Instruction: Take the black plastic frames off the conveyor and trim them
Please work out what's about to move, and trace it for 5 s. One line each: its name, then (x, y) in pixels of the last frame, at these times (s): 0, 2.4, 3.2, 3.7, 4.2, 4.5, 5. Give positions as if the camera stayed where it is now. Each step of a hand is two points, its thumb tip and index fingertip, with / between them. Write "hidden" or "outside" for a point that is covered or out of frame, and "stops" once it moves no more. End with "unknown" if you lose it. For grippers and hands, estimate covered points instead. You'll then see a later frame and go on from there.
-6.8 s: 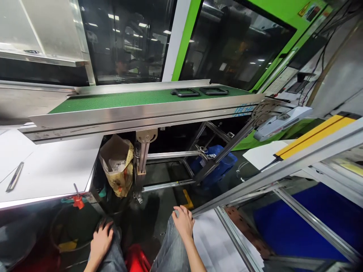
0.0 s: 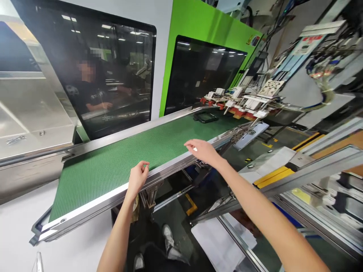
black plastic frame: (205, 117) (153, 129) (74, 214) (12, 246) (60, 215) (58, 219) (53, 217)
left hand: (148, 166)/(149, 167) (150, 154)/(140, 155) outside/(44, 270) outside (36, 230)/(37, 233) (38, 239)/(38, 241) (99, 255)/(108, 243)
right hand: (189, 148)/(185, 147) (172, 128)/(164, 132) (135, 198)/(116, 225) unknown

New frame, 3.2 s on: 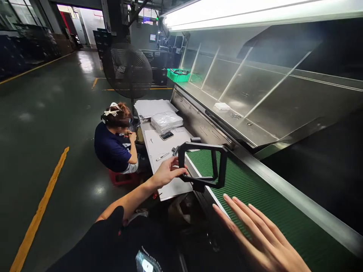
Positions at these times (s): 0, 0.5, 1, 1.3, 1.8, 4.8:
black plastic frame: (202, 165) (177, 138) (185, 151) stops
left hand: (188, 168)/(184, 161) (172, 139)/(171, 138) (183, 146)/(181, 147) (179, 149)/(178, 149) (177, 187)/(182, 193) (140, 236)/(138, 236)

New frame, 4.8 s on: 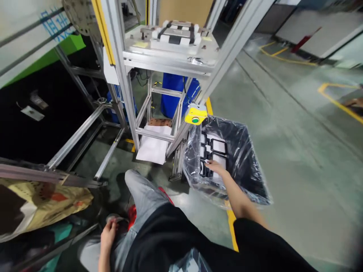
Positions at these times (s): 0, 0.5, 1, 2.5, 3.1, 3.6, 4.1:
black plastic frame: (206, 168) (206, 166) hidden (124, 186) (115, 180) (122, 181) (119, 182)
left hand: (114, 221)/(118, 222) (120, 213)/(121, 215) (105, 198)/(118, 193) (93, 213)/(99, 209) (90, 216)/(99, 214) (96, 217)/(101, 216) (96, 217)/(99, 215)

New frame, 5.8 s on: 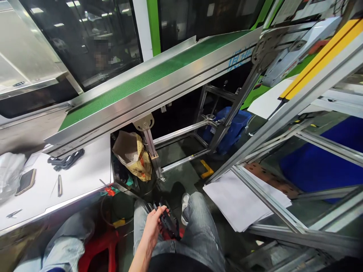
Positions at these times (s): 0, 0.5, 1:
black plastic frame: (169, 221) (174, 223) (182, 224)

